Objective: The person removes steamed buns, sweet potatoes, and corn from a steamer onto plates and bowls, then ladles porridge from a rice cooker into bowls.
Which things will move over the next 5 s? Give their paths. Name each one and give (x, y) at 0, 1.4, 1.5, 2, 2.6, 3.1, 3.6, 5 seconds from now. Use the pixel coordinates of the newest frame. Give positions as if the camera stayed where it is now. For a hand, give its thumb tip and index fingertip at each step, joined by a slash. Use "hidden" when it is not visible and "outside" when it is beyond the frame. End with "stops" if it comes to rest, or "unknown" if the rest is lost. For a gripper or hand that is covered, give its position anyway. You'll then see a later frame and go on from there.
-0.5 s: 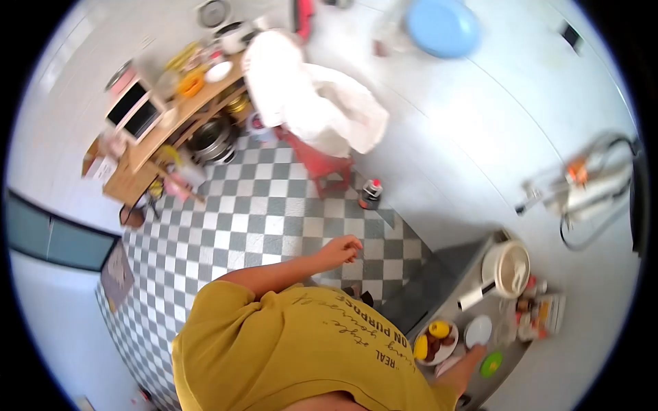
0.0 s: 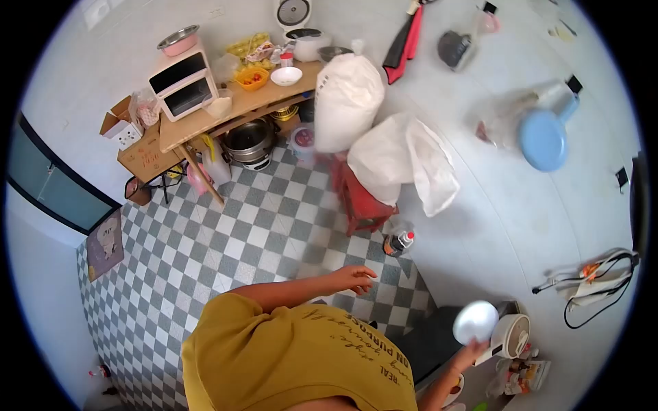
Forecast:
small white bowl: (475, 323) (253, 65) (254, 55) (261, 48) (267, 40) (279, 34) (298, 30) (274, 34)
metal ladle with yellow and gray handle: hidden (296, 35) (296, 35) (299, 31) (298, 29) (296, 17) (296, 6) (294, 21)
left hand: (369, 282)/(375, 277) (243, 53)/(246, 57) (244, 43)/(247, 47) (250, 37)/(254, 41) (258, 30)/(259, 35) (273, 27)/(268, 30) (290, 25)/(287, 29) (266, 28)/(266, 29)
right hand: (475, 339)/(485, 337) (296, 34)/(300, 33) (294, 31)/(299, 32) (300, 33)/(301, 33) (304, 31)/(305, 34) (307, 20)/(308, 23) (310, 11)/(312, 13) (304, 28)/(307, 31)

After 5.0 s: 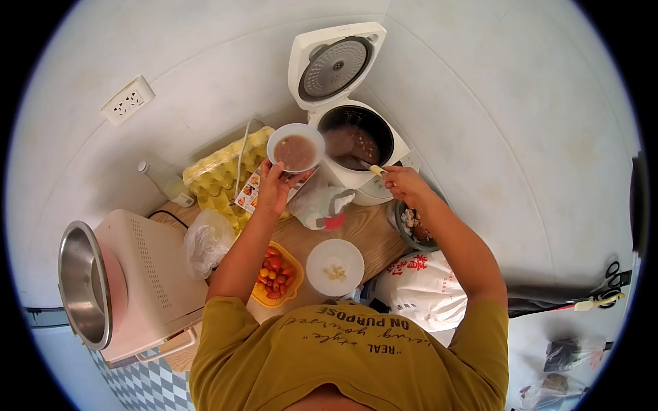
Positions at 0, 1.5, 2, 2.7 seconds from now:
small white bowl: (295, 149) (315, 181) (370, 266) outside
metal ladle with yellow and gray handle: (368, 165) (374, 166) (386, 197) hidden
left hand: (284, 164)/(279, 153) (299, 195)/(297, 178) (345, 286)/(342, 247) outside
right hand: (383, 176)/(382, 169) (379, 169)/(376, 169) (409, 238)/(404, 226) outside

